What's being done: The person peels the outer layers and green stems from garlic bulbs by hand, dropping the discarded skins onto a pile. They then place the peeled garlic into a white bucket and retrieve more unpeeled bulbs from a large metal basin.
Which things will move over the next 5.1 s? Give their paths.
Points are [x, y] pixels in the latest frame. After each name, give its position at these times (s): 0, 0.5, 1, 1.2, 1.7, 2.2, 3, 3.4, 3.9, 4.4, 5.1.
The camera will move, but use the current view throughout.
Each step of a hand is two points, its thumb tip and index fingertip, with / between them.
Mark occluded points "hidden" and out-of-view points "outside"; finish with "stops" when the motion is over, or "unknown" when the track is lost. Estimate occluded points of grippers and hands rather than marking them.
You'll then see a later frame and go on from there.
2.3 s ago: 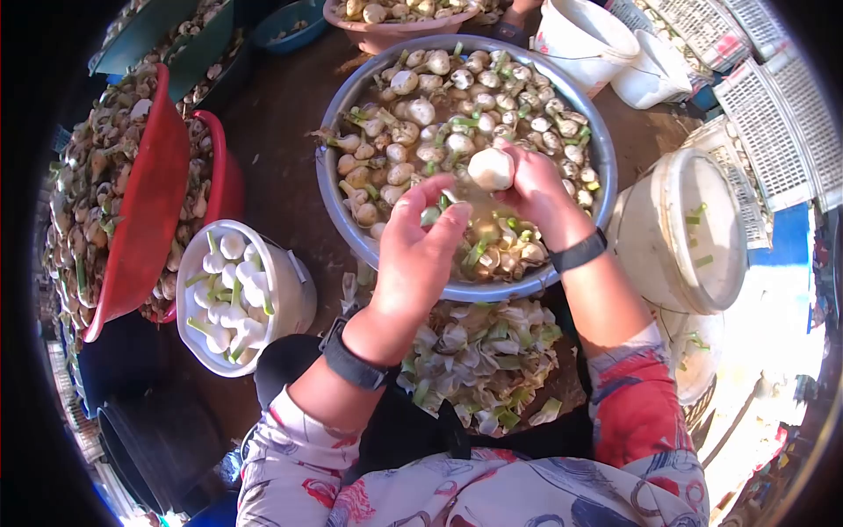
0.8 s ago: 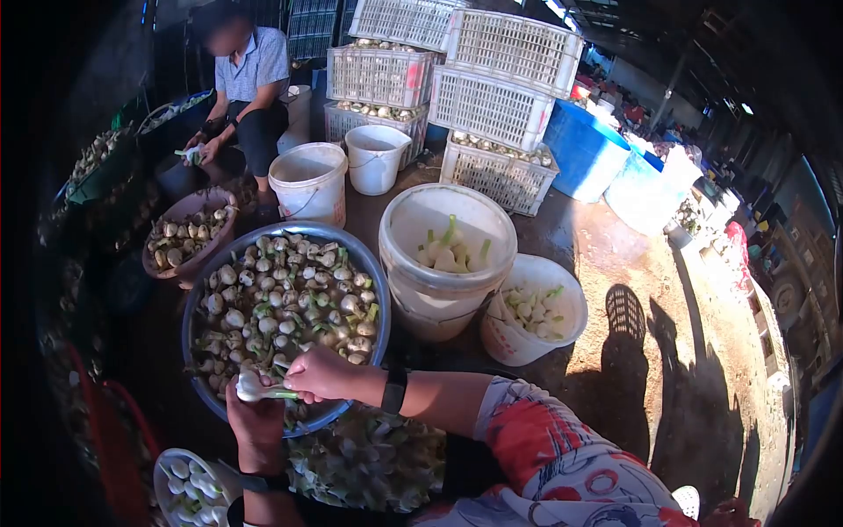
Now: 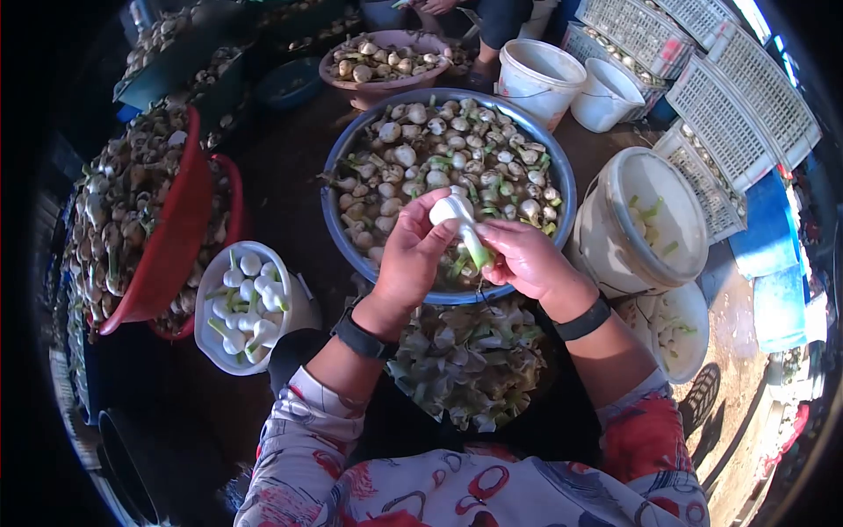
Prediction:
garlic bulb with green stem: [454, 217] [416, 211] [448, 235] [458, 244] [452, 225] [501, 245] hidden hidden hidden hidden hidden
garlic bulb with green stem: hidden hidden hidden hidden hidden hidden hidden hidden [405, 178] [456, 222] [477, 233]
left hand: [450, 217]/[450, 194] [392, 210]/[428, 194] [441, 234]/[451, 206] [456, 249]/[465, 215] [441, 219]/[450, 207] [484, 248]/[487, 236] [266, 209]/[279, 203] [477, 283]/[478, 273] [407, 192]/[420, 197] [466, 233]/[454, 202] [481, 236]/[484, 216]
right hand: [482, 220]/[468, 241] [480, 302]/[492, 322] [485, 237]/[487, 230] [494, 243]/[497, 239] [484, 239]/[496, 209] [534, 215]/[519, 217] [502, 258]/[486, 249] [451, 212]/[451, 206] [420, 184]/[426, 181] [490, 229]/[484, 219] [519, 219]/[516, 215]

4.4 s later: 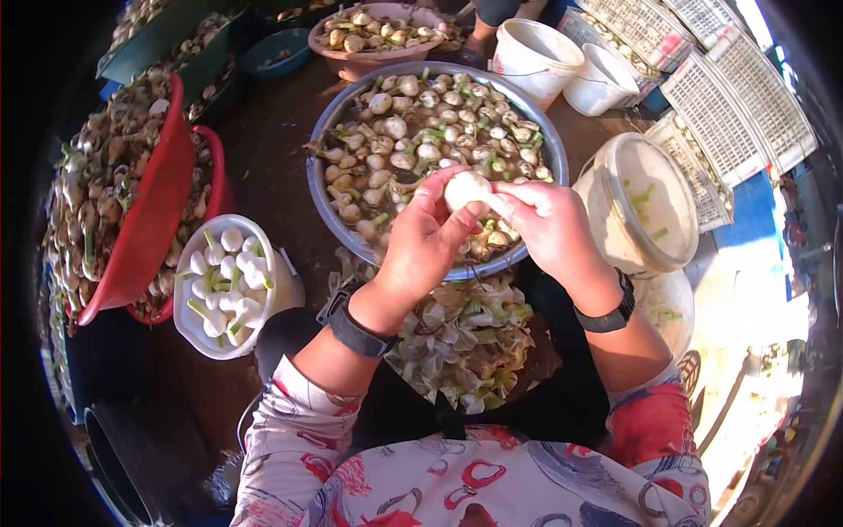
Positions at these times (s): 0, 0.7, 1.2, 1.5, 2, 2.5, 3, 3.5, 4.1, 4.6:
garlic bulb with green stem: [466, 192] [488, 205] [496, 230] [492, 219] [457, 209] [486, 226] [476, 205] [412, 179] hidden hidden
left hand: [478, 203]/[463, 171] [494, 208]/[493, 188] [500, 235]/[496, 211] [495, 230]/[495, 203] [433, 193]/[470, 191] [495, 223]/[494, 207] [480, 208]/[481, 175] [384, 160]/[432, 164] [476, 224]/[487, 228] [419, 179]/[434, 181]
right hand: [503, 201]/[495, 191] [532, 193]/[527, 188] [526, 227]/[525, 232] [522, 220]/[522, 222] [516, 218]/[511, 215] [524, 221]/[519, 220] [504, 211]/[503, 241] [468, 304]/[484, 297] [711, 277]/[711, 280] [491, 194]/[483, 192]

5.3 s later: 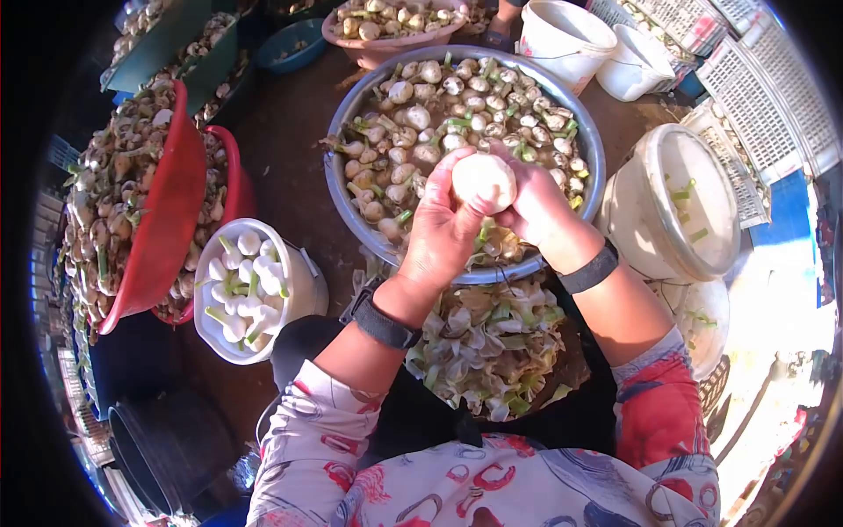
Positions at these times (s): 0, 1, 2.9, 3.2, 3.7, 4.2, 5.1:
garlic bulb with green stem: [483, 183] [505, 224] [478, 217] [445, 228] [379, 191] [526, 218] hidden
left hand: [495, 191]/[471, 158] [486, 228]/[478, 201] [456, 273]/[459, 241] [457, 248]/[450, 191] [330, 176]/[394, 162] [445, 223]/[463, 218] [448, 210]/[463, 212]
right hand: [499, 143]/[479, 173] [512, 232]/[516, 251] [542, 182]/[536, 207] [505, 219]/[500, 246] [462, 310]/[489, 297] [571, 178]/[537, 182] [556, 190]/[561, 189]

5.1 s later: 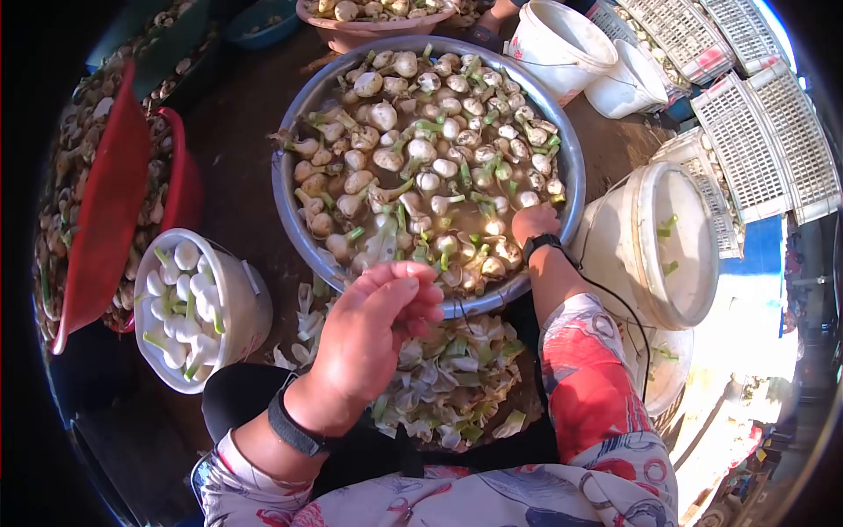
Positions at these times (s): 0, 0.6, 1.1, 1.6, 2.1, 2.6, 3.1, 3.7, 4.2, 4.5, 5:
garlic bulb with green stem: hidden [471, 218] [451, 242] [405, 229] [428, 249] [408, 234] [309, 217] [705, 259] hidden hidden hidden
garlic bulb with green stem: hidden hidden hidden hidden hidden hidden hidden hidden hidden [463, 165] [464, 286]
left hand: [406, 276]/[426, 275] [465, 270]/[489, 265] [471, 326]/[465, 277] [369, 267]/[432, 294] [489, 381]/[498, 282] [440, 361]/[459, 256] [246, 262]/[332, 240] [470, 351]/[464, 348] [477, 345]/[467, 332] [456, 295]/[451, 284] [457, 307]/[465, 270]
right hand: [530, 215]/[534, 213] [524, 278]/[521, 256] [523, 308]/[518, 310] [500, 312]/[488, 306] [509, 278]/[511, 287] [497, 325]/[469, 365] [408, 408]/[431, 392] [636, 228]/[629, 236] [458, 183]/[458, 187] [472, 183]/[476, 186] [510, 307]/[498, 290]

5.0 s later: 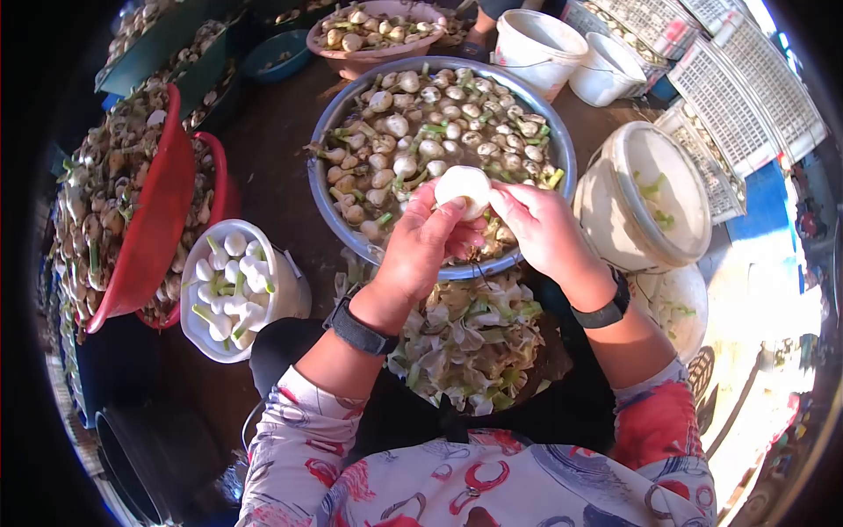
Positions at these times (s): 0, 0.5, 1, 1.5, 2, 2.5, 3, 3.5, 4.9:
garlic bulb with green stem: [462, 192] [466, 200] [426, 199] [458, 214] [447, 214] [462, 222] [211, 255] hidden hidden
left hand: [457, 197]/[464, 187] [458, 199]/[475, 199] [396, 190]/[433, 201] [458, 206]/[474, 209] [462, 229]/[451, 171] [464, 233]/[472, 200] [217, 242]/[254, 217] [368, 182]/[384, 181] [388, 178]/[402, 176]
right hand: [496, 202]/[488, 198] [504, 202]/[505, 212] [491, 220]/[499, 230] [513, 219]/[510, 219] [482, 239]/[478, 268] [515, 197]/[504, 227] [474, 239]/[486, 247] [393, 257]/[399, 242] [435, 178]/[433, 215]

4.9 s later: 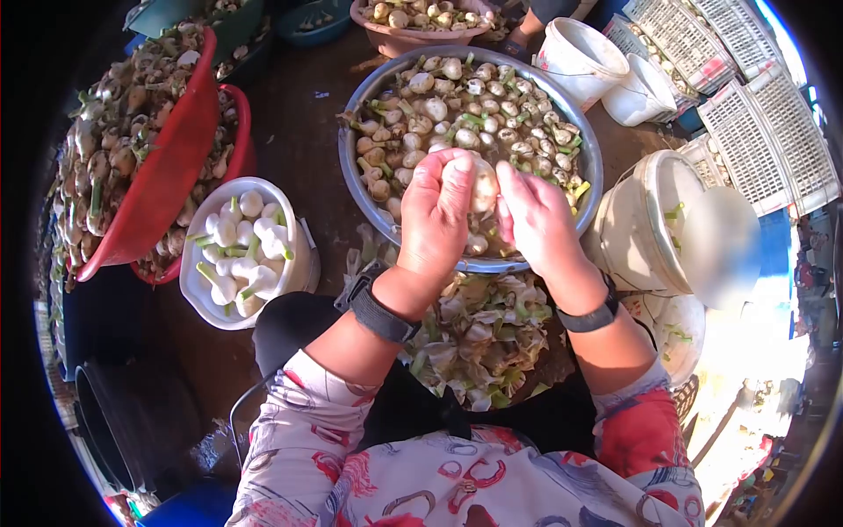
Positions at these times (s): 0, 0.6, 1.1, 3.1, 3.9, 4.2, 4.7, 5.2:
garlic bulb with green stem: [474, 186] [488, 211] [482, 213] [483, 218] hidden hidden hidden hidden
garlic bulb with green stem: hidden hidden hidden hidden hidden hidden [490, 191] [522, 233]
left hand: [463, 159]/[471, 160] [467, 174]/[488, 187] [474, 171]/[508, 193] [484, 202]/[485, 198] [473, 198]/[466, 193] [467, 189]/[463, 187] [463, 176]/[469, 164] [524, 222]/[523, 209]
right hand: [504, 169]/[493, 206] [528, 235]/[530, 258] [538, 235]/[525, 242] [499, 280]/[492, 272] [476, 233]/[478, 221] [472, 211]/[470, 198] [526, 198]/[507, 213] [532, 252]/[524, 279]

